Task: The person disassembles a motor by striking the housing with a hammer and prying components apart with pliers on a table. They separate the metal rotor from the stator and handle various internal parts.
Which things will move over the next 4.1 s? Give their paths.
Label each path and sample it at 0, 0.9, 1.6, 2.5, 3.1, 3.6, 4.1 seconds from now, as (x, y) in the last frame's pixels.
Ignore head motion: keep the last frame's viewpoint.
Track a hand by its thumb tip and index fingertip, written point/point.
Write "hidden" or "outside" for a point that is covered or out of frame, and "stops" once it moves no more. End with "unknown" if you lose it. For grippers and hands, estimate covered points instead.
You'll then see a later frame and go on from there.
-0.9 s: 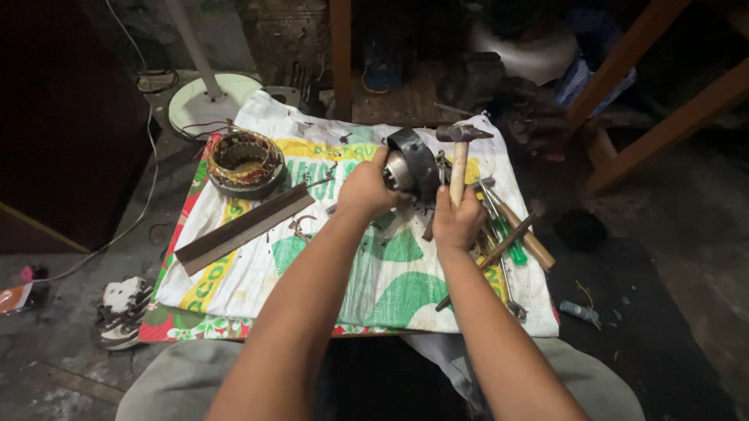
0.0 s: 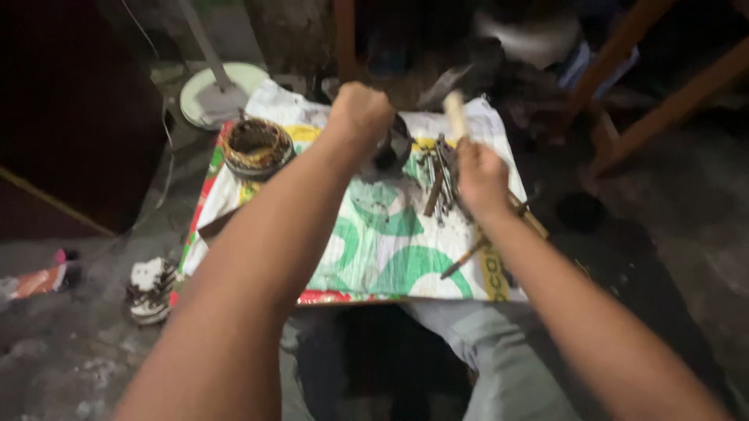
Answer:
wooden-handled hammer: (458, 117) (519, 118) (699, 22) (434, 170) (460, 248) (546, 92) (493, 121)
black round motor housing: (390, 145) (377, 155) (369, 160) (367, 155) (384, 146) (378, 151) (366, 164)
metal rotor with shaft: (377, 143) (372, 145) (365, 148) (362, 143) (379, 131) (374, 137) (361, 151)
left hand: (372, 135)/(373, 132) (366, 125)/(366, 125) (358, 124)/(358, 126) (363, 115)/(362, 116) (378, 102)/(377, 104) (377, 104)/(376, 105) (429, 103)/(427, 95)
right hand: (466, 141)/(464, 161) (530, 163)/(526, 176) (632, 94)/(619, 108) (450, 197)/(463, 202) (488, 215)/(492, 220) (534, 143)/(527, 162) (498, 164)/(501, 185)

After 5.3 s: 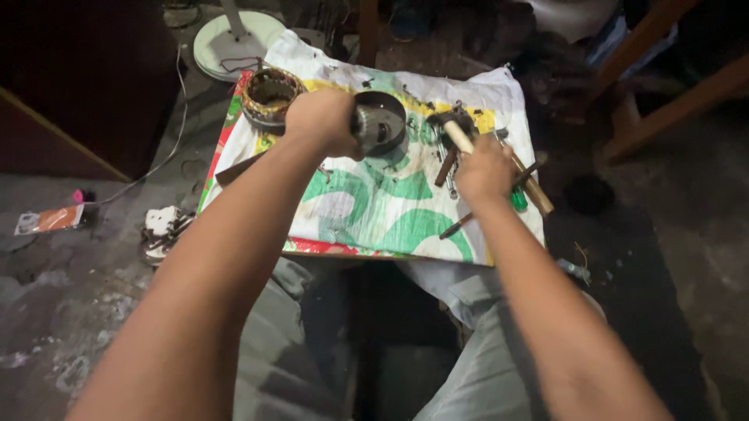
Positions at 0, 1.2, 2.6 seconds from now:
wooden-handled hammer: (459, 137) (436, 128) (436, 128)
black round motor housing: (380, 122) (473, 122) (465, 121)
metal rotor with shaft: (356, 123) (383, 120) (379, 126)
left hand: (354, 159)/(344, 128) (371, 138)/(371, 116) (378, 161)/(372, 113)

